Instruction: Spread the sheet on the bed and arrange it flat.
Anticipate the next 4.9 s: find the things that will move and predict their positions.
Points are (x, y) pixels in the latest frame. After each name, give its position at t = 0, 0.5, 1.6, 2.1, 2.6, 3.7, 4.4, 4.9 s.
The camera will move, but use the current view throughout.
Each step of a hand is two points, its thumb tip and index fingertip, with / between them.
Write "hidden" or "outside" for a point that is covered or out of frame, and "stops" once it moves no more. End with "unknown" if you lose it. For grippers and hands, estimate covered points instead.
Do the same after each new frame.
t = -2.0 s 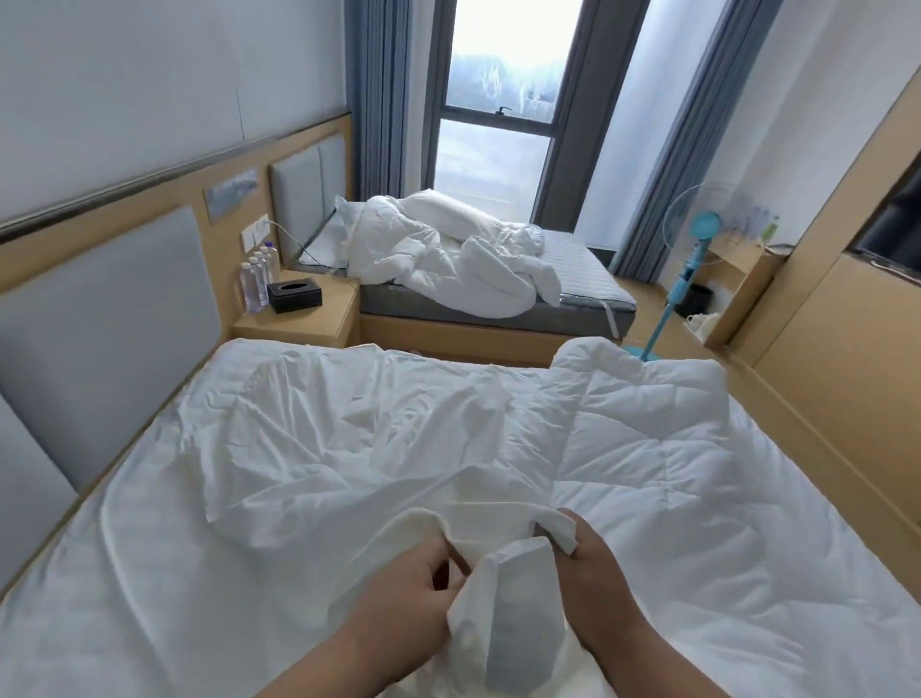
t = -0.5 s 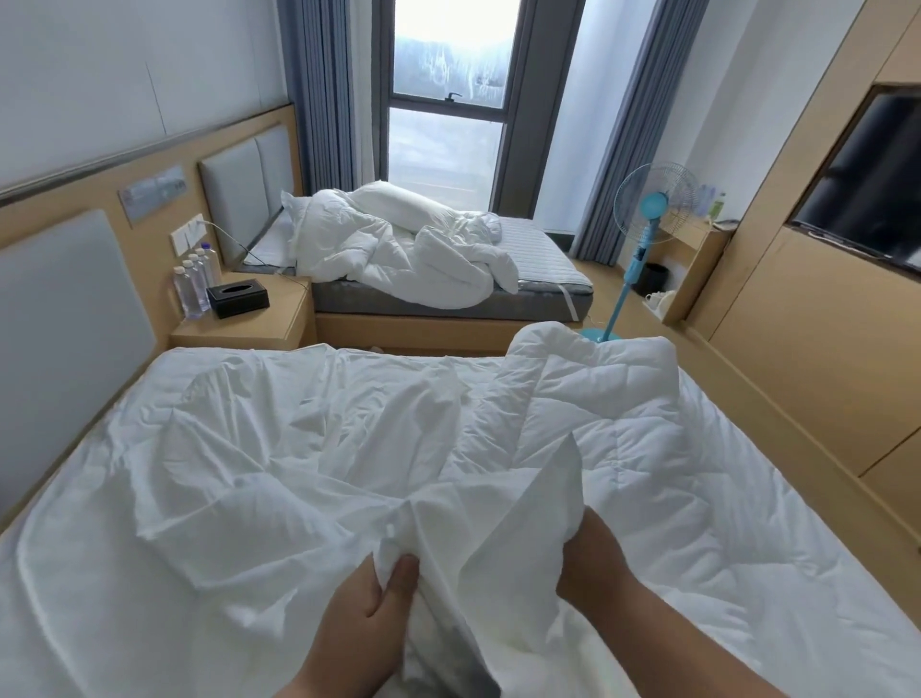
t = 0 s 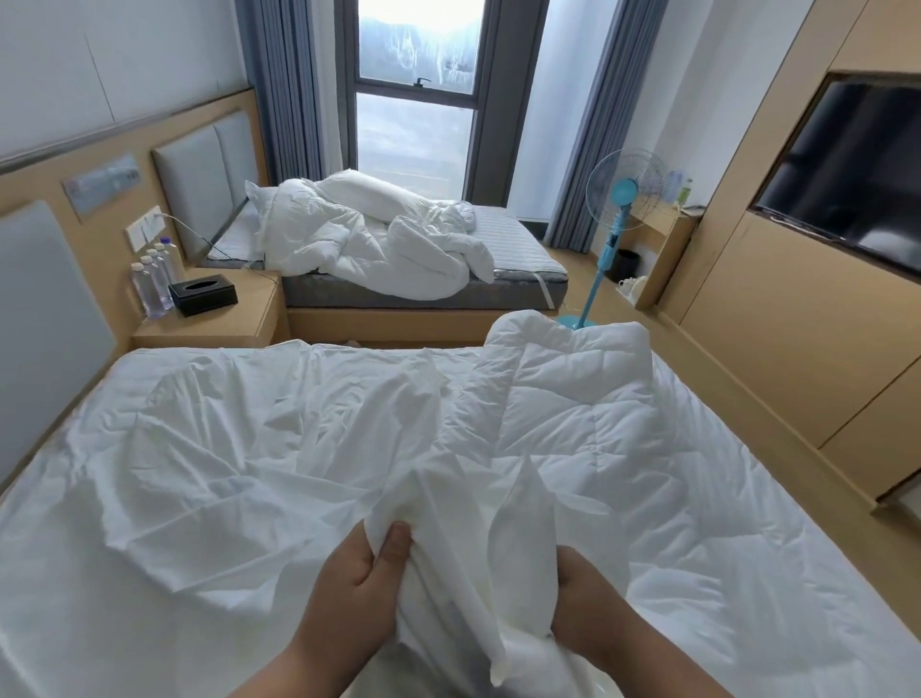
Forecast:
white sheet (duvet cover): (360, 511) (352, 510) (345, 505) (334, 513) (342, 499) (335, 494) stops
left hand: (405, 526)/(423, 505) (410, 531)/(438, 538) (459, 574)/(459, 545) unknown
right hand: (515, 600)/(496, 597) (431, 549)/(417, 555) (505, 464)/(480, 467) (445, 491)/(468, 508) (561, 441)/(564, 463) (457, 513)/(473, 525) (486, 478)/(482, 505) (472, 501)/(460, 513)

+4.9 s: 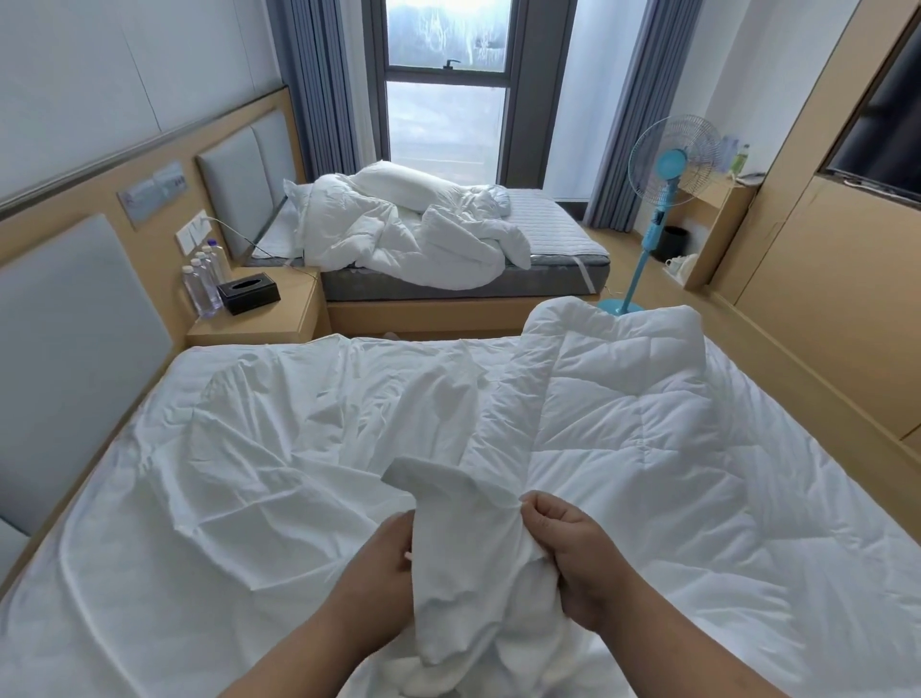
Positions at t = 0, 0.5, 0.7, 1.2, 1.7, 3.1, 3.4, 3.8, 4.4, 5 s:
white sheet (duvet cover): (374, 496) (374, 504) (379, 506) (383, 504) (387, 501) (462, 570) (449, 570) (455, 577) (443, 572) (402, 535)
left hand: (441, 560)/(431, 569) (478, 566)/(498, 565) (471, 564)/(491, 531) (474, 564)/(472, 562) (491, 580)/(488, 581) (560, 495)/(512, 498) (530, 481)/(482, 480) (518, 505)/(465, 484) (530, 521)/(479, 488) (502, 608)/(514, 576)
right hand: (510, 511)/(498, 521) (503, 542)/(498, 572) (534, 532)/(578, 556) (529, 577)/(545, 594) (512, 616)/(489, 619) (528, 577)/(543, 544) (574, 565)/(557, 564) (608, 612)/(642, 607) (539, 640)/(542, 604) (539, 641)/(546, 659)

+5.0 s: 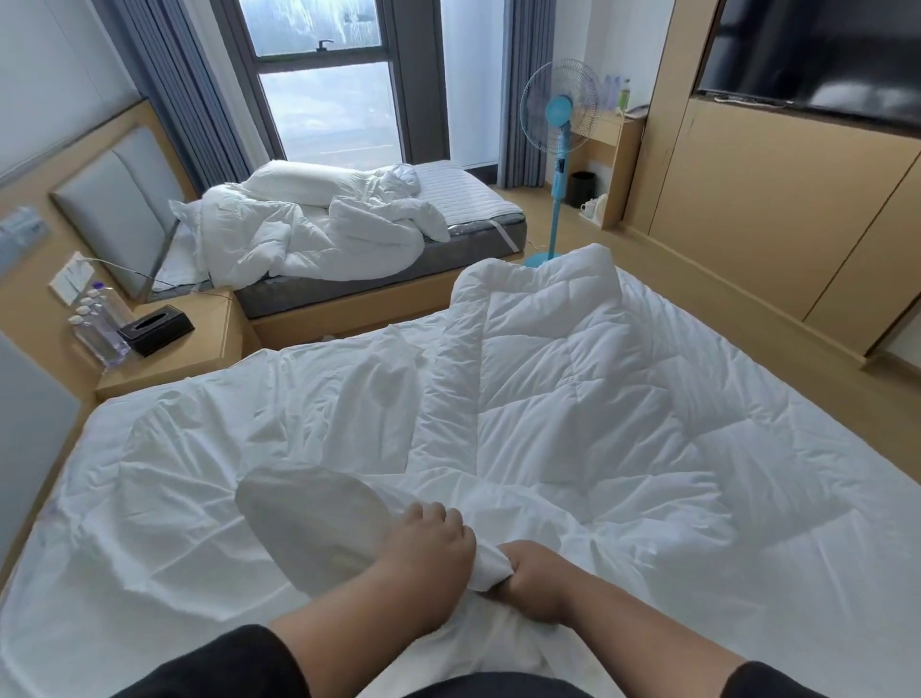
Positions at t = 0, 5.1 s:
white sheet (duvet cover): (331, 525) (484, 558)
left hand: (441, 563)/(449, 532) (561, 694)/(558, 671)
right hand: (482, 583)/(490, 596) (577, 668)/(643, 650)

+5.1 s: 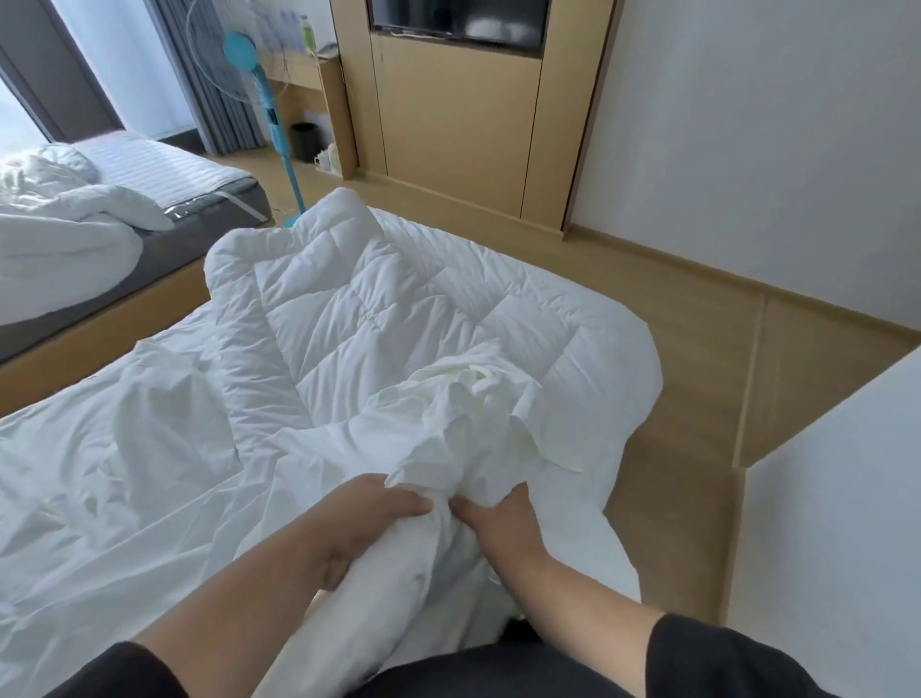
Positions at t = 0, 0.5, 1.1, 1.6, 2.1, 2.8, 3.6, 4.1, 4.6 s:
white sheet (duvet cover): (338, 468) (296, 480) (276, 484) (245, 485) (247, 471) (274, 449) (316, 475) (337, 407) (374, 424)
white quilted duvet: (432, 317) (432, 317) (432, 317) (421, 311) (438, 302) (457, 298) (460, 308) (454, 305) (436, 301)
left hand: (431, 507)/(429, 504) (261, 380)/(268, 367) (193, 430)/(178, 412) (283, 518)/(275, 437) (357, 530)/(351, 477) (92, 379)/(106, 365) (278, 494)/(291, 434) (387, 429)/(391, 421) (246, 437)/(246, 436)

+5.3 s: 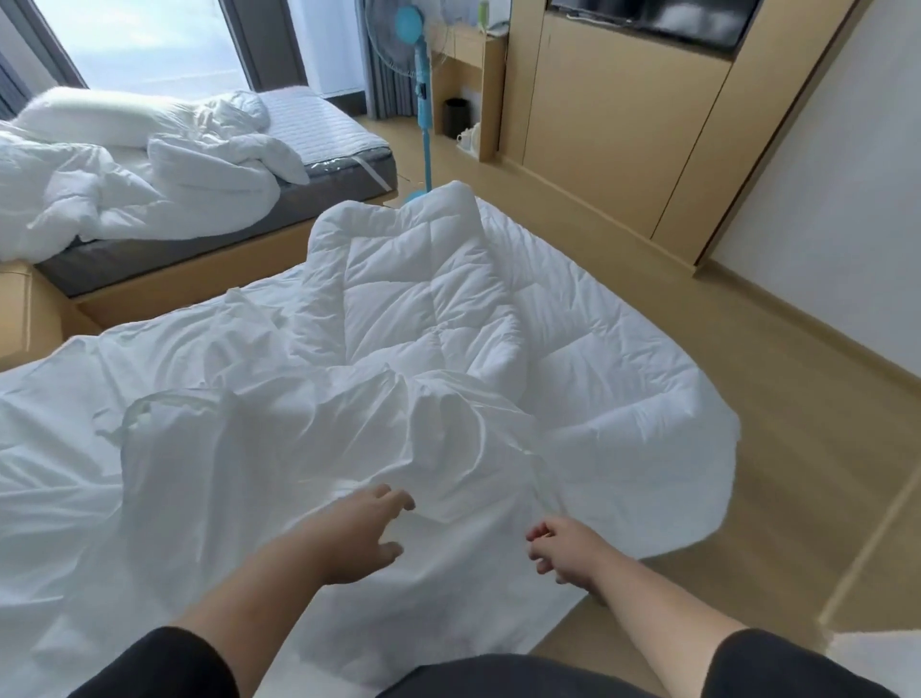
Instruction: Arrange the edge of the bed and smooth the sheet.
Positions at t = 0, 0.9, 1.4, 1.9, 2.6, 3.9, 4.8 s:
left hand: (402, 538)/(413, 499) (752, 551)/(751, 544) (865, 434)/(852, 434) (902, 304)/(890, 304) (796, 201)/(793, 206) (523, 99)/(525, 103) (374, 82)/(369, 94)
right hand: (537, 552)/(530, 546) (913, 641)/(901, 649) outside outside (882, 197)/(880, 200) (538, 87)/(530, 92) (387, 75)/(391, 74)

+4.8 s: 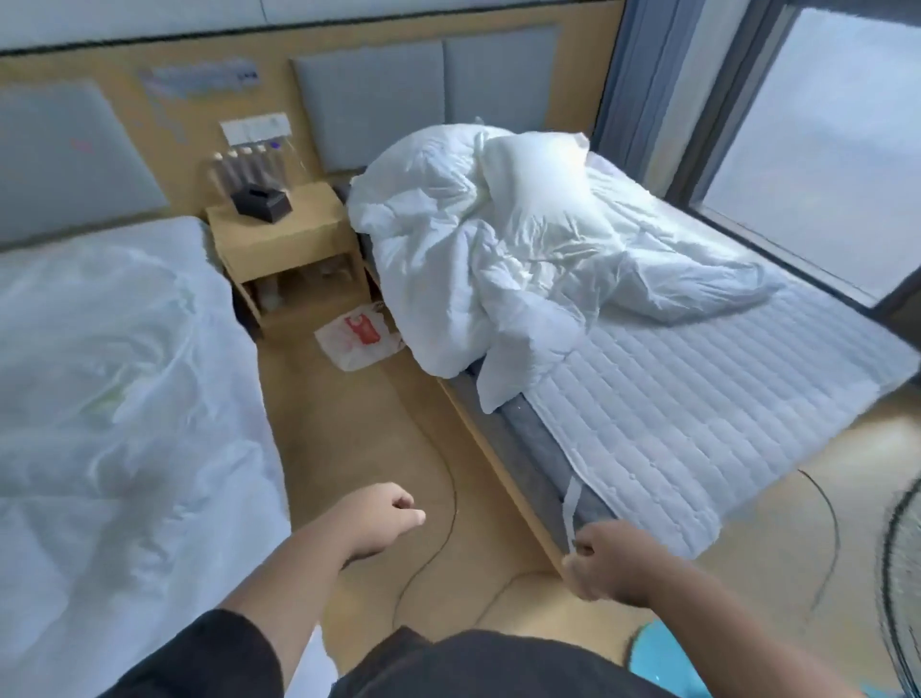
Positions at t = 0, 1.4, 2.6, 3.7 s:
white sheet (duvet cover): (94, 360) (94, 360) outside outside
left hand: (422, 511)/(413, 502) (167, 284)/(172, 302) (44, 283)/(41, 280) outside
right hand: (567, 558)/(587, 575) (225, 242)/(228, 250) (77, 252)/(89, 258) outside/(4, 172)

